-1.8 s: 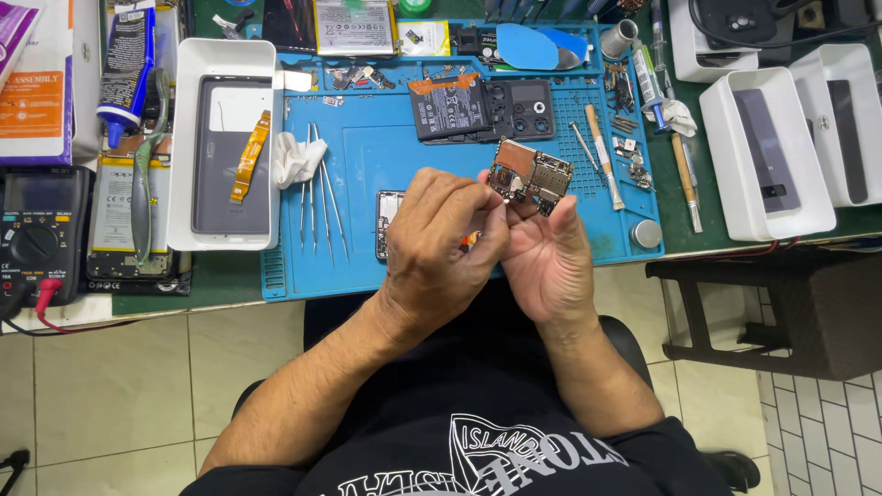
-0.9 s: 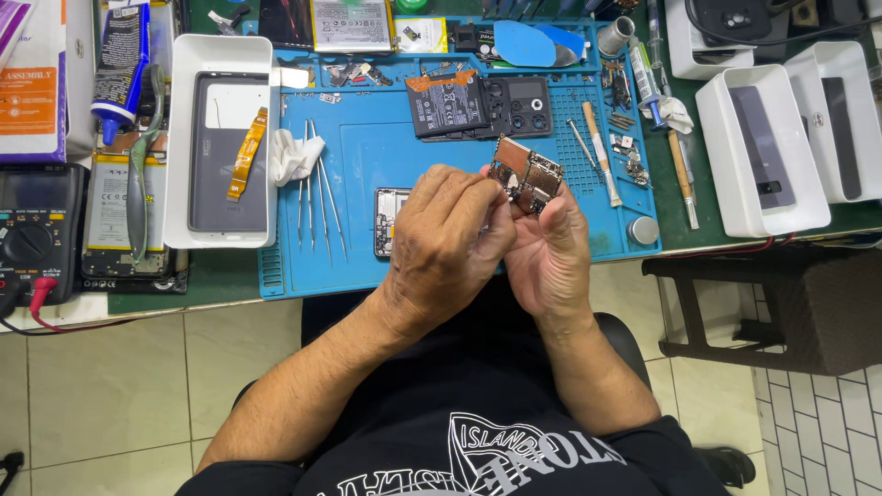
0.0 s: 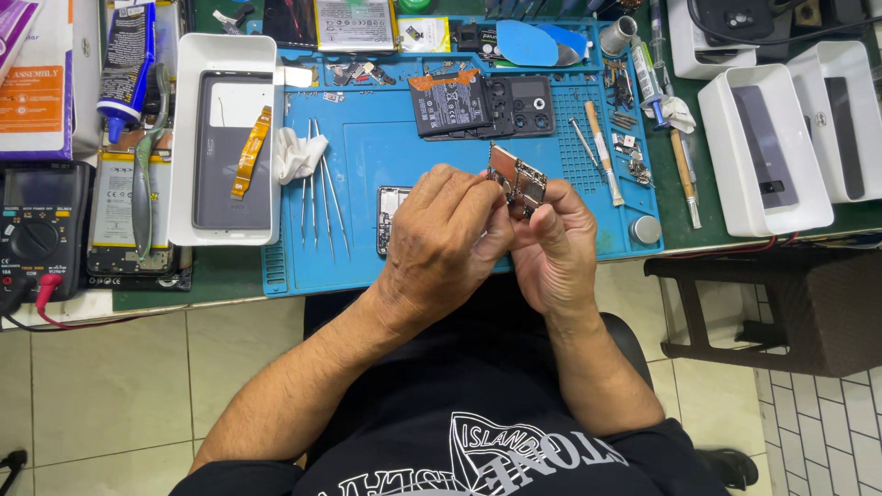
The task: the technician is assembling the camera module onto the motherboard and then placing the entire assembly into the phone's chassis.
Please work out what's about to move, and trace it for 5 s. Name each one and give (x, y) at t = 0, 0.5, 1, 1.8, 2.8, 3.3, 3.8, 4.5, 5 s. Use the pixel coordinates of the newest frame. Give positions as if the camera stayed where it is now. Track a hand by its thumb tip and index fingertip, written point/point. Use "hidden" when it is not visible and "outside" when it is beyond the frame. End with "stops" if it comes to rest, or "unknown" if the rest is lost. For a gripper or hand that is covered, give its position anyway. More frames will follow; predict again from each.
phone motherboard with camera modules: (518, 179) (511, 177) (506, 180) (499, 179) (486, 185) stops
small white cleaning wipe: hidden hidden (469, 220) hidden (470, 250) hidden hidden hidden (483, 244)
left hand: (497, 197)/(496, 199) (488, 193)/(488, 197) (492, 198)/(484, 205) (485, 195)/(485, 201) (487, 205)/(481, 213) (478, 197)/(476, 203) (480, 196)/(477, 204) (478, 192)/(480, 204) (488, 201)/(488, 207)
right hand: (545, 208)/(526, 198) (531, 211)/(519, 207) (528, 214)/(521, 208) (516, 215)/(513, 205) (505, 223)/(505, 202) stops

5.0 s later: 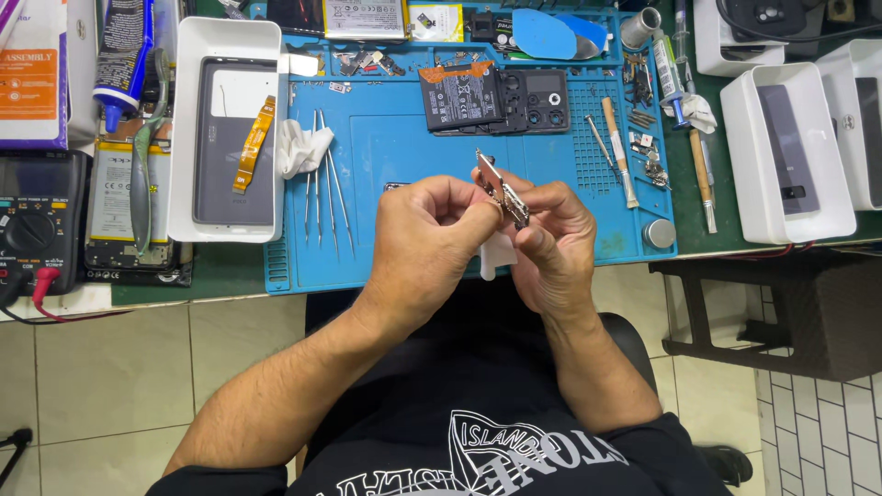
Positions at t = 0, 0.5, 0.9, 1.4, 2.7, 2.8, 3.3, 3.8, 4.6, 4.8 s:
phone motherboard with camera modules: (503, 189) (521, 180) (526, 174) (525, 170) (522, 183) (516, 188) (499, 208) (530, 193) (543, 171) (545, 170)
small white cleaning wipe: (495, 251) (437, 223) (468, 212) (472, 210) (458, 210) (452, 215) (453, 206) (424, 232) (481, 195) (483, 191)
left hand: (501, 206)/(501, 212) (461, 206)/(464, 207) (465, 210)/(465, 217) (470, 209)/(466, 216) (459, 207)/(458, 211) (455, 205)/(454, 208) (432, 192)/(435, 190) (452, 208)/(453, 205) (479, 200)/(484, 184) (483, 196)/(486, 179)
right hand: (521, 232)/(519, 206) (564, 208)/(518, 170) (578, 191)/(497, 182) (578, 184)/(495, 176) (560, 213)/(514, 169) (555, 217)/(510, 173) (534, 238)/(491, 191) (571, 207)/(502, 183) (588, 182)/(521, 162) (591, 182)/(524, 160)

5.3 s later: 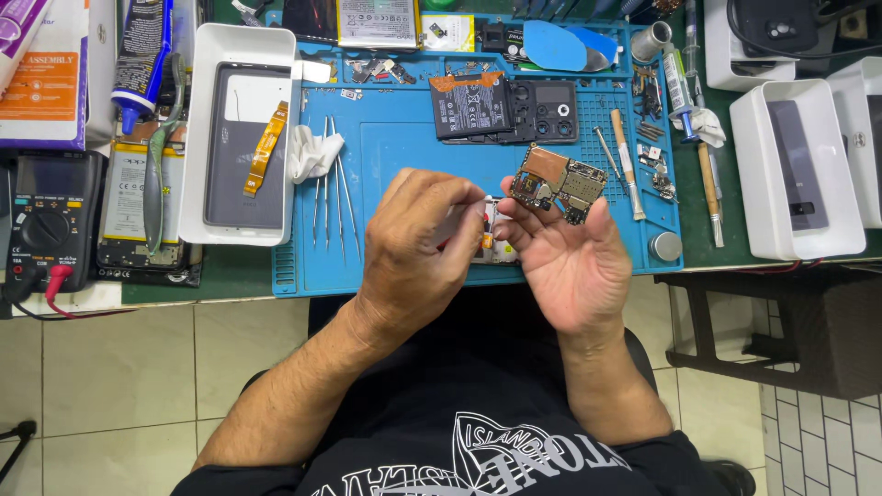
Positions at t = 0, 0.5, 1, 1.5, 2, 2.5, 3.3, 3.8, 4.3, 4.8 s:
phone motherboard with camera modules: (558, 183) (558, 194) (560, 189) (546, 189) (536, 188) (532, 191) (518, 196) (520, 202) (500, 226) (503, 196)
small white cleaning wipe: (492, 203) (492, 205) (492, 207) (495, 216) hidden hidden hidden (426, 222) (420, 220) (457, 239)
left hand: (479, 198)/(477, 200) (483, 206)/(478, 218) (490, 208)/(485, 209) (490, 213)/(486, 221) (509, 210)/(504, 218) (507, 208)/(506, 214) (499, 213)/(495, 220) (460, 199)/(455, 207) (466, 203)/(468, 207) (491, 212)/(490, 214)
right hand: (600, 202)/(530, 178) (595, 220)/(542, 187) (600, 212)/(536, 180) (583, 214)/(532, 176) (569, 215)/(531, 174) (562, 220)/(529, 179) (547, 229)/(542, 223) (555, 234)/(521, 178) (491, 264)/(552, 141) (502, 257)/(576, 127)

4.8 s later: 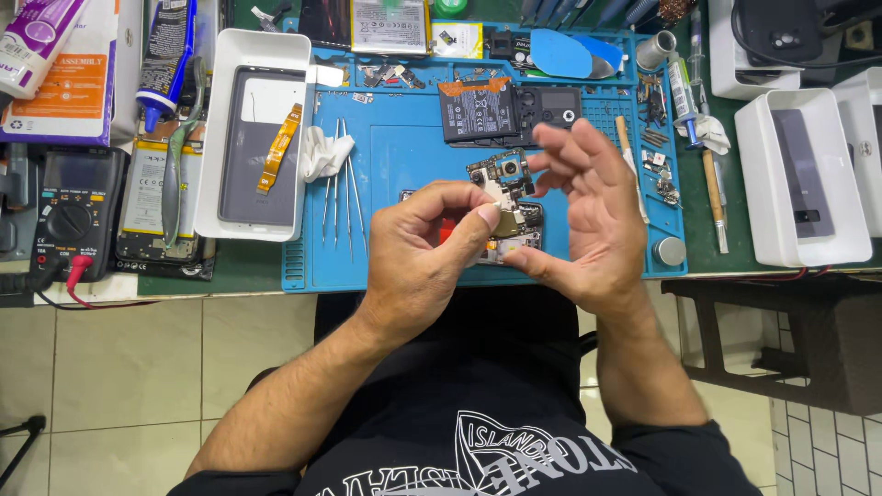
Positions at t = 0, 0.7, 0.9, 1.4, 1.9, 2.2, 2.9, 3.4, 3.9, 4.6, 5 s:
phone motherboard with camera modules: (506, 197) (527, 203) (545, 198) (545, 218) (539, 222) (537, 218) (531, 219) (539, 215) (540, 219) (522, 218) (517, 222)
small white cleaning wipe: (461, 238) (506, 263) (506, 261) (505, 234) (503, 206) (502, 189) (471, 209) (452, 223) (454, 220) (456, 217) (462, 220)
left hand: (493, 212)/(493, 215) (502, 207)/(508, 208) (512, 219)/(512, 219) (510, 195)/(511, 198) (504, 197)/(501, 205) (495, 190)/(494, 194) (489, 195)/(492, 179) (480, 204)/(489, 200) (486, 206)/(486, 197) (479, 198)/(476, 201) (483, 195)/(481, 201)
right hand: (504, 256)/(576, 131) (502, 256)/(550, 172) (544, 246)/(554, 169) (575, 250)/(545, 200) (559, 255)/(537, 204) (558, 253)/(536, 200) (556, 252)/(529, 198) (566, 252)/(529, 196) (579, 248)/(535, 196) (549, 249)/(523, 201) (536, 252)/(515, 201)

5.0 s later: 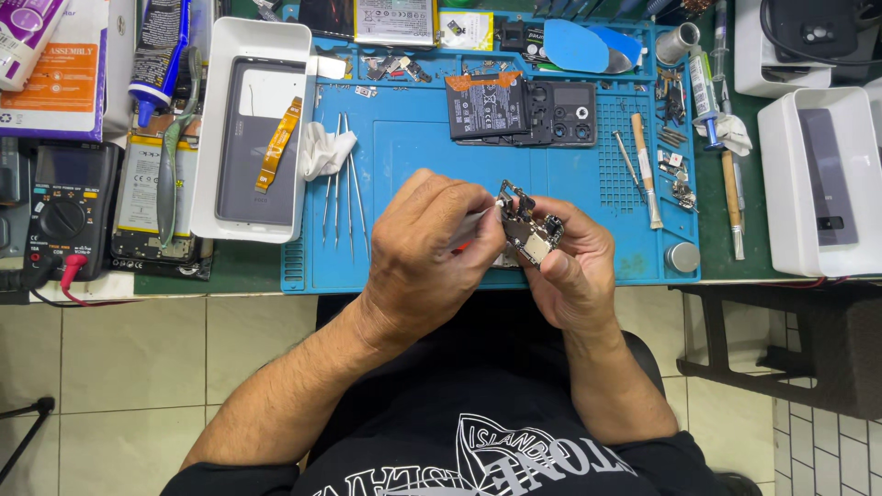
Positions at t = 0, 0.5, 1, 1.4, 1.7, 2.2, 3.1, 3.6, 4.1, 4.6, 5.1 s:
phone motherboard with camera modules: (526, 226) (520, 230) (520, 230) (519, 231) (522, 234) (522, 238) (538, 210) (535, 218) (533, 215) (528, 218) (525, 220)
left hand: (491, 200)/(489, 207) (496, 204)/(485, 212) (495, 202)/(492, 211) (489, 203)/(490, 213) (495, 203)/(493, 216) (493, 203)/(489, 215) (492, 215)/(488, 224) (490, 215)/(490, 224) (486, 219)/(489, 226) (486, 217)/(485, 227) (496, 214)/(489, 218)
right hand: (545, 259)/(525, 203) (534, 270)/(523, 207) (529, 274)/(519, 210) (528, 277)/(515, 212) (534, 280)/(517, 212) (528, 284)/(512, 214) (570, 253)/(528, 213) (556, 263)/(521, 224) (556, 258)/(521, 224) (547, 261)/(514, 225) (535, 273)/(526, 234)

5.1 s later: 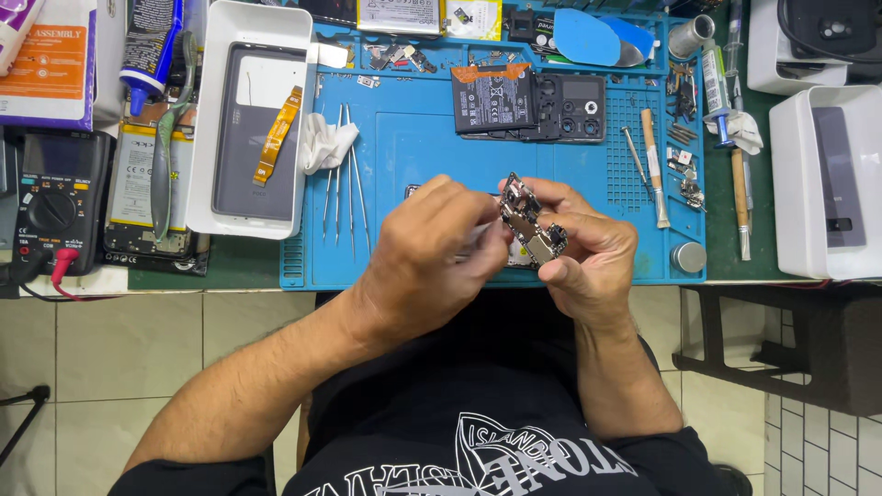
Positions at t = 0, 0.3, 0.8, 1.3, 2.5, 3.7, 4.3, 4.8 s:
left hand: (503, 215)/(495, 219) (501, 214)/(497, 219) (506, 218)/(498, 225) (496, 218)/(493, 228) (487, 219)/(494, 227) (507, 218)/(511, 227) stops
right hand: (541, 275)/(531, 235) (537, 278)/(533, 235) (541, 278)/(533, 228) (559, 274)/(535, 229) (528, 286)/(526, 238) (536, 266)/(530, 214) (532, 267)/(526, 216) (526, 271)/(528, 222)

